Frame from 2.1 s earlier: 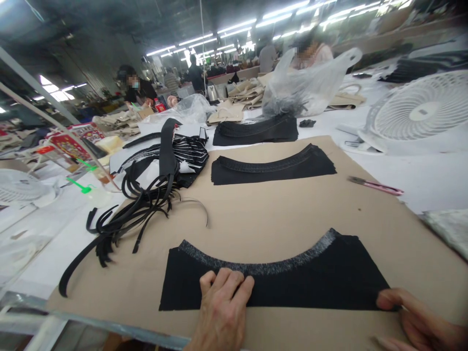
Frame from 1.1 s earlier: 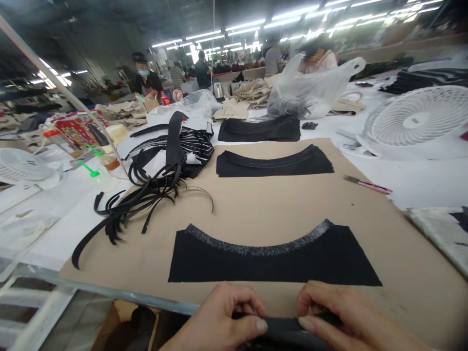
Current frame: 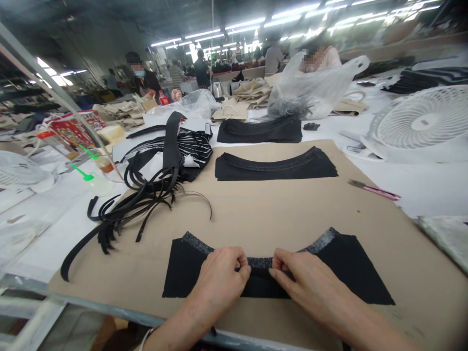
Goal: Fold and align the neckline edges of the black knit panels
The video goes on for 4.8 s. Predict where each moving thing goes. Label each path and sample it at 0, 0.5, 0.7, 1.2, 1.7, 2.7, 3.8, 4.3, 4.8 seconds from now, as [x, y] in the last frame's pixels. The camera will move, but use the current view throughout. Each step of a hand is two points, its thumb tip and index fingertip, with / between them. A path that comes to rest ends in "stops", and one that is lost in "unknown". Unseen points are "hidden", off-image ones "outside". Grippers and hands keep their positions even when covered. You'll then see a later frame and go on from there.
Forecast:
left hand: [245, 267]/[246, 275] [246, 261]/[246, 270] [246, 262]/[247, 271] [246, 262]/[248, 271] [245, 262]/[248, 270] [244, 262]/[247, 271] [249, 265]/[248, 270] [246, 264]/[248, 269] [245, 261]/[255, 251]
right hand: [278, 267]/[280, 278] [277, 263]/[278, 272] [279, 264]/[278, 273] [277, 263]/[277, 272] [278, 262]/[278, 271] [277, 262]/[277, 272] [278, 264]/[277, 272] [277, 263]/[277, 271] [279, 265]/[279, 258]

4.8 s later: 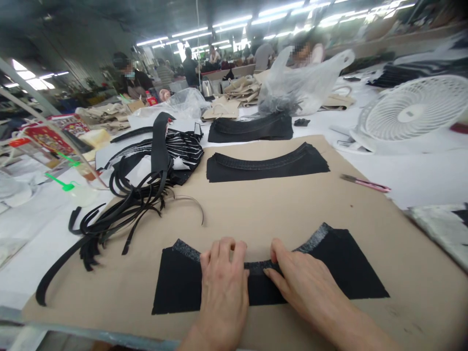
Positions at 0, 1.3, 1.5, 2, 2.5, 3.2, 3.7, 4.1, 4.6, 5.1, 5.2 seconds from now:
narrow curved black strip: [256, 271] [260, 272] [260, 271] [258, 273] [255, 270] [255, 269] [255, 271] [256, 270] [271, 271] [263, 271] [258, 272]
left hand: [238, 268]/[248, 256] [261, 286]/[274, 275] [262, 285]/[273, 274] [285, 283]/[296, 270] [291, 277]/[301, 262] unknown
right hand: [274, 268]/[274, 260] [297, 260]/[303, 262] [297, 261]/[303, 259] [305, 260]/[312, 255] [331, 242]/[322, 236] [329, 240]/[325, 231] [328, 239]/[335, 237] [335, 239]/[333, 240] unknown

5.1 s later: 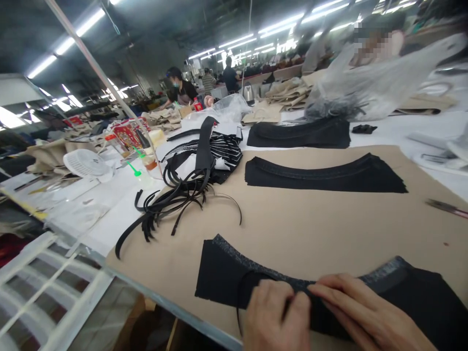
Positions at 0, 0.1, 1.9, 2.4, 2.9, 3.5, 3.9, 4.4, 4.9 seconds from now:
narrow curved black strip: [314, 291] [308, 289] [306, 286] [305, 286] [312, 285] stops
left hand: [290, 299]/[299, 291] [255, 286]/[258, 270] [218, 252]/[222, 243] [219, 252]/[221, 241] [219, 252]/[222, 243] [215, 243]/[218, 247] [216, 241]/[218, 246] [217, 241]/[215, 241] [215, 259]/[229, 251]

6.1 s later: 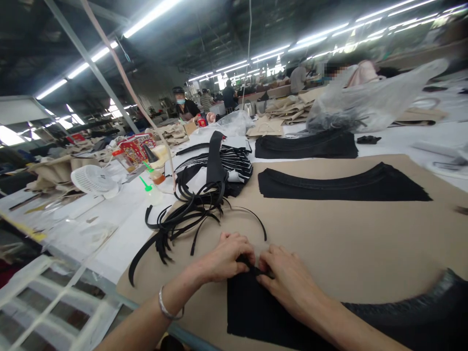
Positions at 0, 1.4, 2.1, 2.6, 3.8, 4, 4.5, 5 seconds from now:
black knit panel with curved neckline: [351, 327] [331, 314] [326, 308] [308, 298] [244, 305] [241, 306] [275, 319] [354, 333]
narrow curved black strip: [355, 314] [339, 309] [336, 308] [326, 303] hidden hidden hidden [364, 310]
left hand: [249, 269]/[253, 267] [242, 265]/[247, 273] [235, 278]/[246, 270] [235, 280]/[245, 265] [231, 286]/[241, 272] [232, 288]/[241, 271] [232, 289]/[242, 273] [232, 277]/[248, 274]
right hand: [266, 273]/[263, 275] [273, 287]/[259, 281] [269, 285]/[252, 273] [262, 279]/[246, 272] [261, 272]/[238, 262] [266, 280]/[239, 264] [259, 267]/[237, 260] [283, 297]/[272, 279]

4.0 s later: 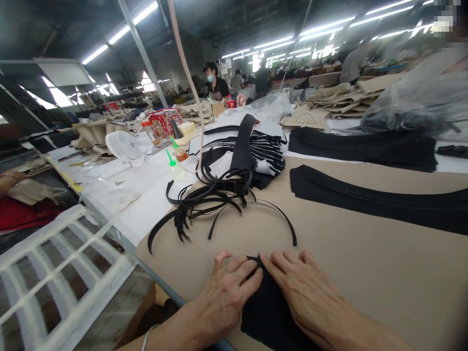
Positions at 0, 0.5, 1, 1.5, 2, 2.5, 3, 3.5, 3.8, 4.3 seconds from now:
black knit panel with curved neckline: [278, 324] [323, 350] outside outside outside outside outside outside outside outside
left hand: [253, 287]/[265, 272] [251, 287]/[264, 273] [257, 278]/[277, 280] [286, 297]/[304, 308] [289, 297]/[311, 313] [289, 297]/[308, 313] [294, 324]/[314, 314] [288, 337]/[316, 315] [272, 303]/[291, 286] [316, 323]/[333, 307]
right hand: [292, 290]/[262, 264] [288, 275]/[260, 258] [316, 318]/[304, 293] [320, 319]/[313, 311] [322, 324]/[315, 317] [324, 326]/[317, 319] [334, 338]/[315, 327] [343, 350]/[313, 334] [340, 348]/[319, 341] outside/[344, 321]

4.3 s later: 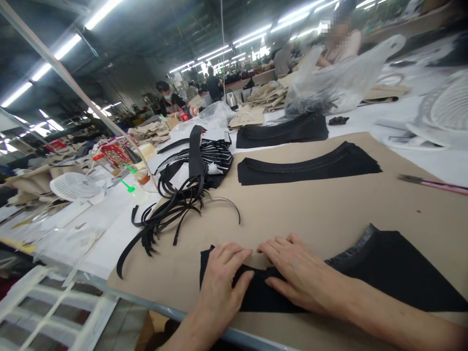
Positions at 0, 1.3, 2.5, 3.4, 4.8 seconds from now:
black knit panel with curved neckline: [298, 290] [305, 293] [312, 306] [316, 307] [317, 307]
left hand: [245, 272]/[253, 257] [263, 298]/[276, 276] [266, 291]/[282, 279] [293, 290]/[307, 295] [314, 295]/[320, 275]
right hand: [273, 277]/[262, 262] [293, 280]/[290, 289] [311, 292]/[307, 282] [323, 291]/[320, 297] [350, 300]/[341, 285]

